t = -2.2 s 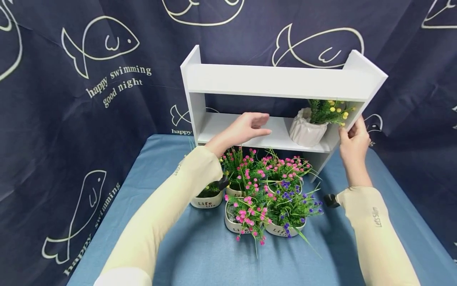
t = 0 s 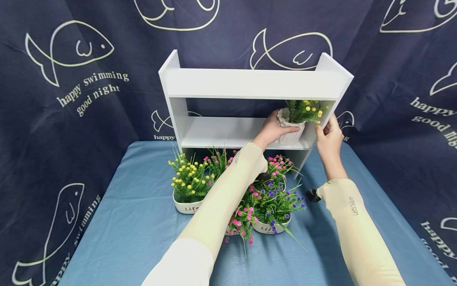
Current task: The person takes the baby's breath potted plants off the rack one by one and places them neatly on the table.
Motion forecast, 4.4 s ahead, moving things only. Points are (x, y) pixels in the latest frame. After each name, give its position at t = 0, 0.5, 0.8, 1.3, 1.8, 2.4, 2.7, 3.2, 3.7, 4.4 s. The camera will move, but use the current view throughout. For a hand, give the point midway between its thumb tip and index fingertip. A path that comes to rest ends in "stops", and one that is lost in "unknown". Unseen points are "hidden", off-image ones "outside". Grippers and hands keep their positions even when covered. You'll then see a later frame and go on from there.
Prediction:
white ribbed pot with yellow flowers: (293, 123) (292, 123) (284, 124) (264, 128) (243, 130) (217, 145) (209, 157) (198, 171) (192, 188) (187, 216)
left hand: (294, 116) (293, 119) (285, 121) (264, 123) (243, 124) (218, 141) (210, 155) (197, 172) (192, 193) (187, 223)

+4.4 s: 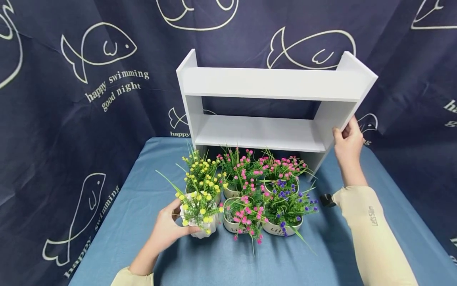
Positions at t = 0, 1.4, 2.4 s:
white ribbed pot with yellow flowers: (200, 212) (207, 222) (206, 221)
left hand: (200, 218) (209, 222) (199, 213)

